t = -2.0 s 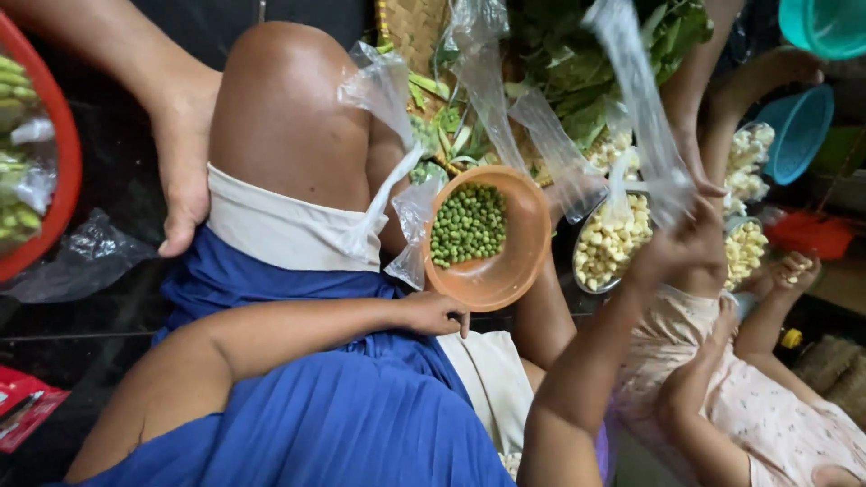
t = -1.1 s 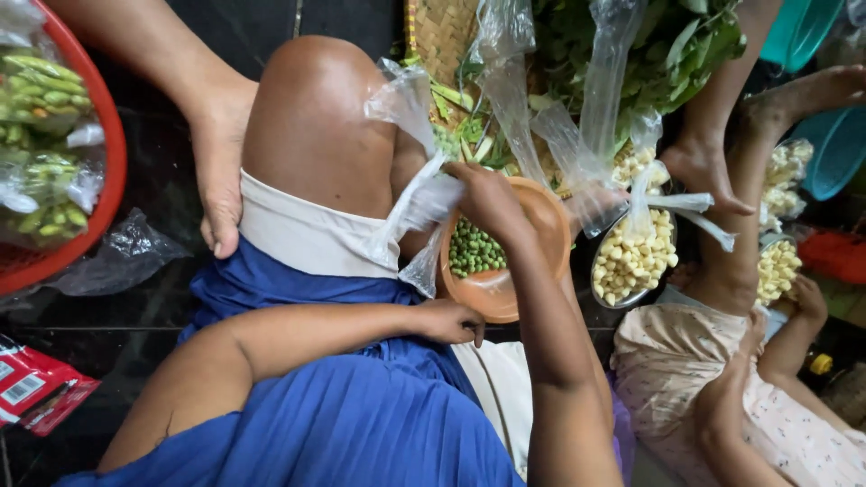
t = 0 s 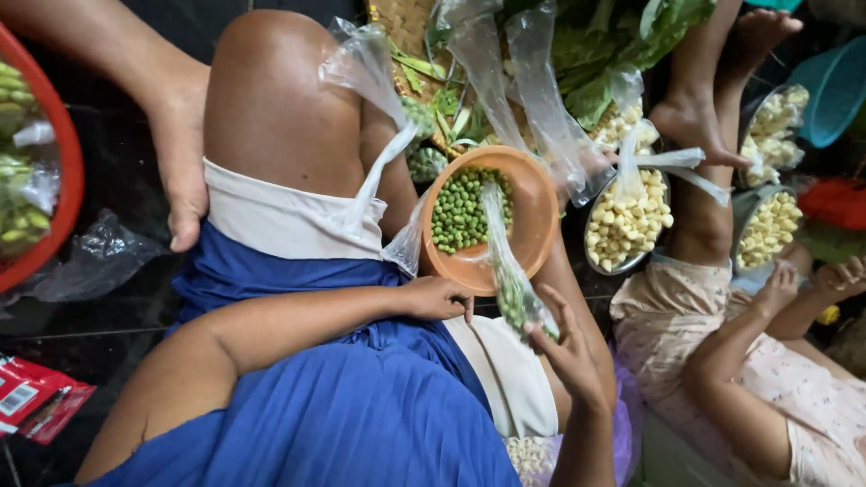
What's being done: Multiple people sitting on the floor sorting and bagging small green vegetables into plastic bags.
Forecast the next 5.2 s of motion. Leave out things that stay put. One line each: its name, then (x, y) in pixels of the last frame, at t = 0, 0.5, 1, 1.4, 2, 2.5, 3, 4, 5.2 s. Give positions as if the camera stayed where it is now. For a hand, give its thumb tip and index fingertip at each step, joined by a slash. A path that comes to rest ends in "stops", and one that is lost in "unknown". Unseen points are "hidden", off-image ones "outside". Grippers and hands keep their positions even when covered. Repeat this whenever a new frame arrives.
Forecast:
small clear plastic pea bag: (511, 281) (509, 247) (581, 268) (613, 146) (585, 151) hidden hidden hidden hidden
small clear plastic pea bag: (409, 241) (409, 241) (409, 241) (409, 241) (434, 195) (427, 222) (437, 277) (532, 295) (652, 194)
left hand: (455, 311)/(463, 322) (457, 312)/(464, 321) (449, 308)/(455, 312) (429, 284)/(448, 242) (398, 281)/(422, 245) (401, 285)/(416, 249) (461, 306)/(463, 285) (491, 266)/(504, 273) (467, 283)/(489, 274)
right hand: (525, 331)/(537, 290) (542, 281)/(562, 260) (667, 326)/(683, 322) (631, 206)/(683, 192) (429, 210)/(429, 202) (443, 203)/(441, 194) (460, 272)/(467, 261) (542, 331)/(559, 306) (767, 226)/(744, 226)

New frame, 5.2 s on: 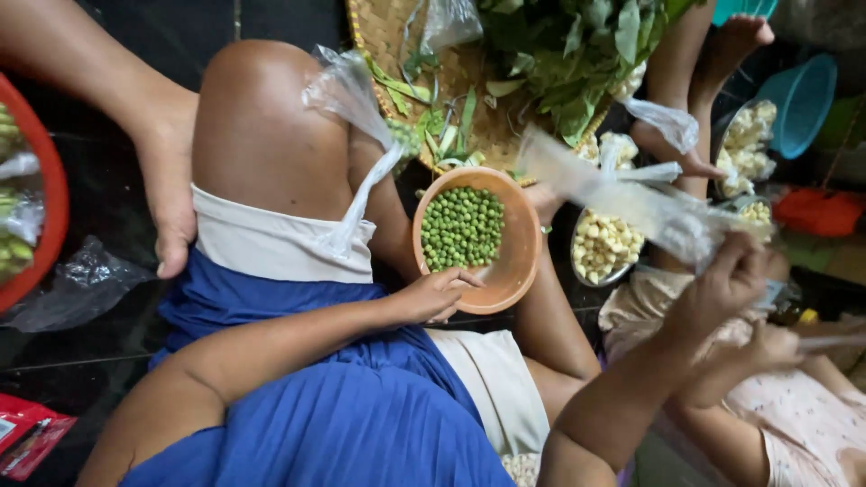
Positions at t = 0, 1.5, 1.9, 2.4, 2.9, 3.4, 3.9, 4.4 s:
small clear plastic pea bag: (629, 203) (540, 124) stops
twisted clear plastic pea bag: (368, 187) (497, 278) (507, 262) (522, 267) (561, 284) (603, 185) (565, 125) (565, 125)
small clear plastic pea bag: (352, 97) (352, 97) (352, 97) (352, 97) (352, 97) (367, 82) (467, 183) (658, 341)
left hand: (454, 294)/(476, 285) (411, 227)/(410, 181) (409, 223)/(409, 176) (409, 207)/(399, 162) (425, 178)/(418, 123) (397, 146)/(390, 148) (479, 246)/(491, 217) (455, 278)/(475, 263)
right hand: (741, 232)/(720, 233) (539, 294)/(547, 281) (563, 293)/(567, 291) (601, 312)/(613, 310) (632, 324)/(640, 330) (681, 242)/(699, 235) (491, 168)/(436, 172) (649, 299)/(656, 279)

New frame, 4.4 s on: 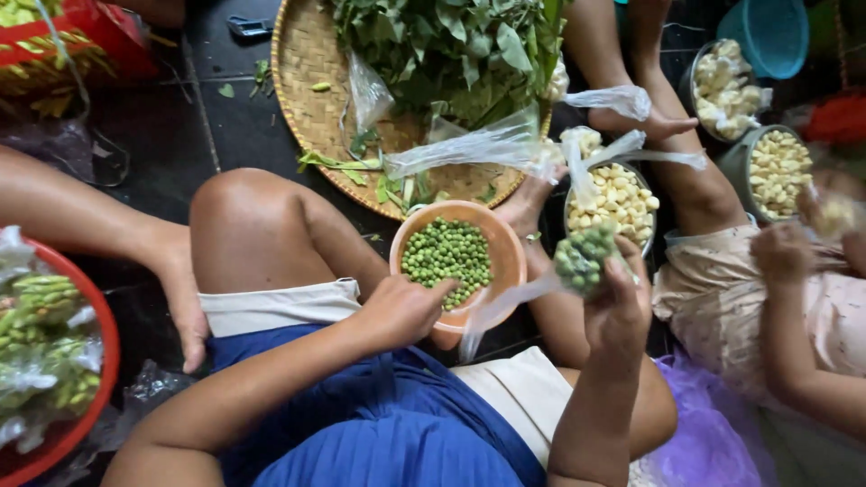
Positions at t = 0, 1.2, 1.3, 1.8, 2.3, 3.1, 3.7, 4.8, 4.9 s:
orange plastic bowl of green peas: (457, 265) (457, 265) (457, 265) (457, 265) (457, 265) (458, 266) (473, 16) outside outside
small clear plastic pea bag: (460, 152) (460, 152) (460, 152) (467, 124) (476, 10) hidden hidden hidden hidden
twisted clear plastic pea bag: (480, 141) (480, 141) (480, 141) (471, 118) (481, 6) hidden hidden hidden hidden
small clear plastic pea bag: (548, 281) (522, 126) (513, 101) (469, 110) outside hidden hidden hidden hidden
left hand: (436, 306)/(453, 287) (362, 261)/(368, 218) (363, 260)/(370, 220) (372, 267)/(384, 237) (398, 268)/(387, 255) (390, 273)/(392, 251) (388, 267)/(395, 246) (399, 269)/(402, 256) (397, 268)/(400, 255)
right hand: (607, 258)/(612, 237) (612, 142)/(644, 118) (566, 148)/(599, 108) (521, 155)/(518, 116) (555, 42)/(556, 22) (503, 240)/(514, 223) (578, 83)/(580, 61) (469, 177)/(468, 160) (455, 223)/(455, 202)

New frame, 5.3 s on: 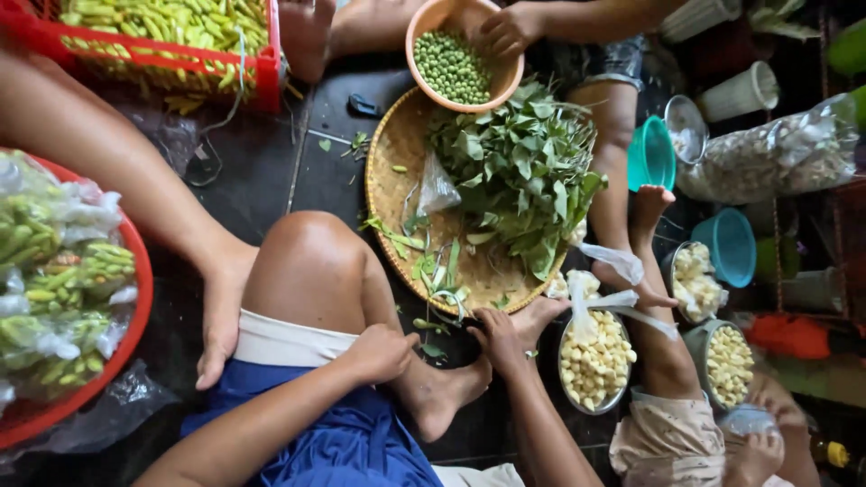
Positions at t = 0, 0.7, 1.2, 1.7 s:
woven tray of leafy greens: (474, 200) (463, 193) (432, 152) (437, 169)
right hand: (465, 330)/(472, 312) (449, 311)/(463, 309) (395, 261)/(399, 246) (447, 293)/(462, 290)

